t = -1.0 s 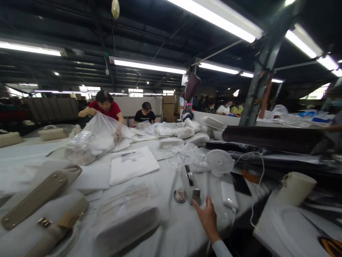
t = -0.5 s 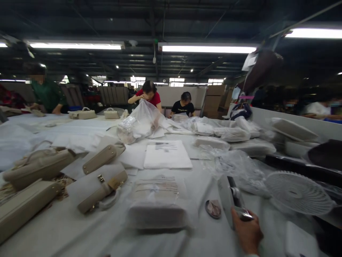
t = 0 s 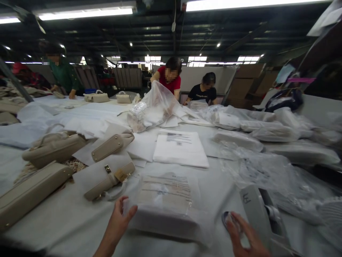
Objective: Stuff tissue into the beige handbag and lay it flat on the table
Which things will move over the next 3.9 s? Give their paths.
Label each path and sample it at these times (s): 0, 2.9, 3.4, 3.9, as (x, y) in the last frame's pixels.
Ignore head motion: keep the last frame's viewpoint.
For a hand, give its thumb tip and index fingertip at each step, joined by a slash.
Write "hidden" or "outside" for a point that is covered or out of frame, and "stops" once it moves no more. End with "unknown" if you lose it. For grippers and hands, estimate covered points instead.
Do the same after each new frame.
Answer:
right hand: (219, 219)/(222, 208) outside outside unknown

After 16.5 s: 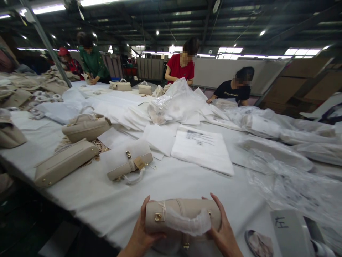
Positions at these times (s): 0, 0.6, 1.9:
beige handbag with gold clasp: (183, 221) (185, 216) (185, 206)
left hand: (164, 233)/(147, 197) (166, 194)/(161, 190) (181, 217)/(187, 208)
right hand: (204, 217)/(210, 197) (210, 218)/(210, 213) (187, 220)/(187, 204)

